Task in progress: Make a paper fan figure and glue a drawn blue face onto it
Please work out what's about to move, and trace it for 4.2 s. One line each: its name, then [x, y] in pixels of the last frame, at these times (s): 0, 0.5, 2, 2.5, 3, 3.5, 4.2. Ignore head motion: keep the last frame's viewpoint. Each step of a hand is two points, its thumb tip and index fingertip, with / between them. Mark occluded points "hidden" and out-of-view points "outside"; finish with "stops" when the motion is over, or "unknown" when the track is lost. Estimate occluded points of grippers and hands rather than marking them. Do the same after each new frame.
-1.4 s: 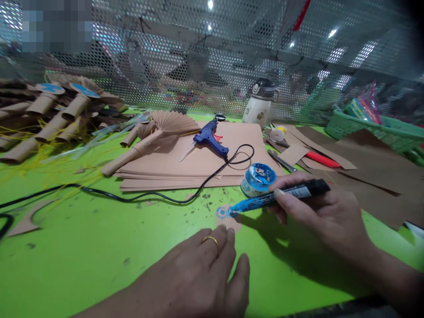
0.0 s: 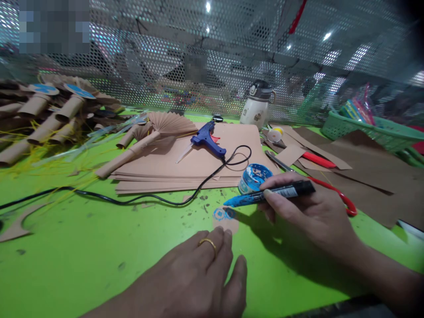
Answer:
left hand: [238, 285]/[235, 260] [239, 284]/[238, 263] [238, 283]/[235, 261] [238, 283]/[236, 263] [238, 281]/[234, 265] [235, 275]/[234, 265] [237, 278]/[235, 264]

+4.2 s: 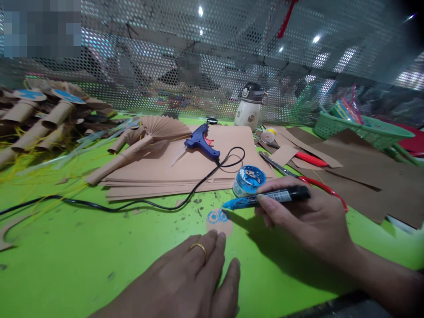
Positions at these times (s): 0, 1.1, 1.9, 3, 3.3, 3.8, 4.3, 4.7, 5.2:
black marker with blue paint-covered tip: [266, 198] [268, 199] [280, 196] [273, 170] [272, 170] [273, 167] [287, 150] [287, 194] [271, 219]
left hand: [230, 282]/[228, 267] [233, 286]/[229, 263] [231, 289]/[228, 267] [220, 314]/[232, 298] [230, 296]/[226, 293] [218, 280]/[212, 295] [200, 309]/[231, 269] [200, 316]/[231, 275] [209, 298]/[224, 270]
right hand: [261, 204]/[261, 197] [261, 203]/[262, 202] [273, 195]/[276, 198] [266, 167]/[267, 171] [278, 157]/[273, 160] [266, 166]/[263, 170] [283, 143]/[285, 154] [282, 183]/[285, 184] [270, 224]/[261, 212]

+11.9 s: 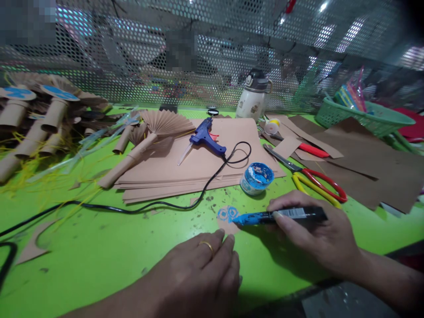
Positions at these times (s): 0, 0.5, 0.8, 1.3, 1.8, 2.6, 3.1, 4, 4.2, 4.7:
left hand: [226, 272]/[240, 259] [227, 274]/[241, 258] [225, 276]/[241, 261] [227, 281]/[241, 264] [225, 280]/[241, 263] [226, 284]/[241, 263] [228, 276]/[241, 260] [234, 281]/[242, 268] [236, 285]/[245, 268] [229, 280]/[239, 264]

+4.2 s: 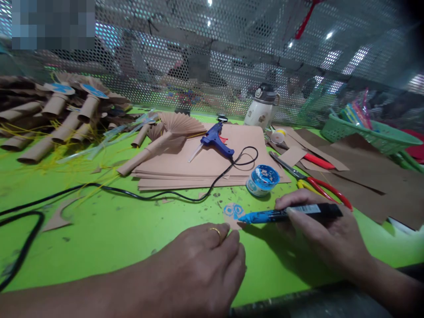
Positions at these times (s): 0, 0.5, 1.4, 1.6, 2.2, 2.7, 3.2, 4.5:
black marker with blue paint-covered tip: [290, 214] [283, 218] [282, 221] [284, 223] [283, 221] [288, 224] stops
left hand: [240, 271]/[249, 259] [234, 265]/[243, 257] [235, 264]/[240, 260] [237, 265]/[241, 260] [240, 262]/[243, 258] [237, 265]/[242, 260] [237, 270]/[240, 265] [239, 263]/[243, 260]
right hand: [283, 212]/[279, 213] [278, 218]/[275, 216] [277, 222]/[273, 221] [281, 224]/[276, 223] [279, 223]/[275, 223] [283, 223]/[279, 224] [286, 221]/[280, 219] [283, 223]/[279, 221]

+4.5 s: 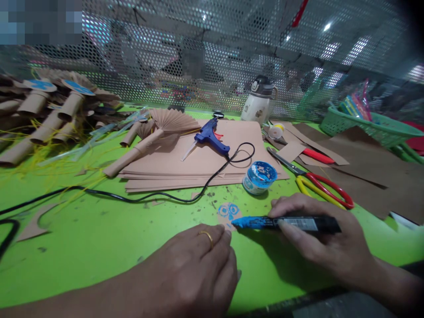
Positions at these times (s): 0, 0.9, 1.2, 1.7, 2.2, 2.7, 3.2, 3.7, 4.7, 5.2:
black marker with blue paint-covered tip: [286, 223] [285, 225] [288, 221] [286, 225] [294, 224] [288, 225] [286, 226] [293, 227] [291, 221] [289, 221]
left hand: [232, 271]/[238, 265] [232, 275]/[237, 264] [230, 273]/[235, 264] [230, 271]/[233, 264] [231, 277]/[237, 269] [228, 273]/[235, 267] [228, 272]/[237, 265] [230, 276]/[237, 269] [238, 280]/[242, 264] [229, 265]/[234, 261]
right hand: [281, 224]/[276, 222] [282, 224]/[276, 224] [284, 221]/[279, 220] [283, 225]/[276, 224] [290, 224]/[284, 224] [285, 224]/[279, 225] [283, 225]/[276, 223] [289, 224]/[284, 226] [284, 218]/[280, 222] [284, 218]/[281, 224]

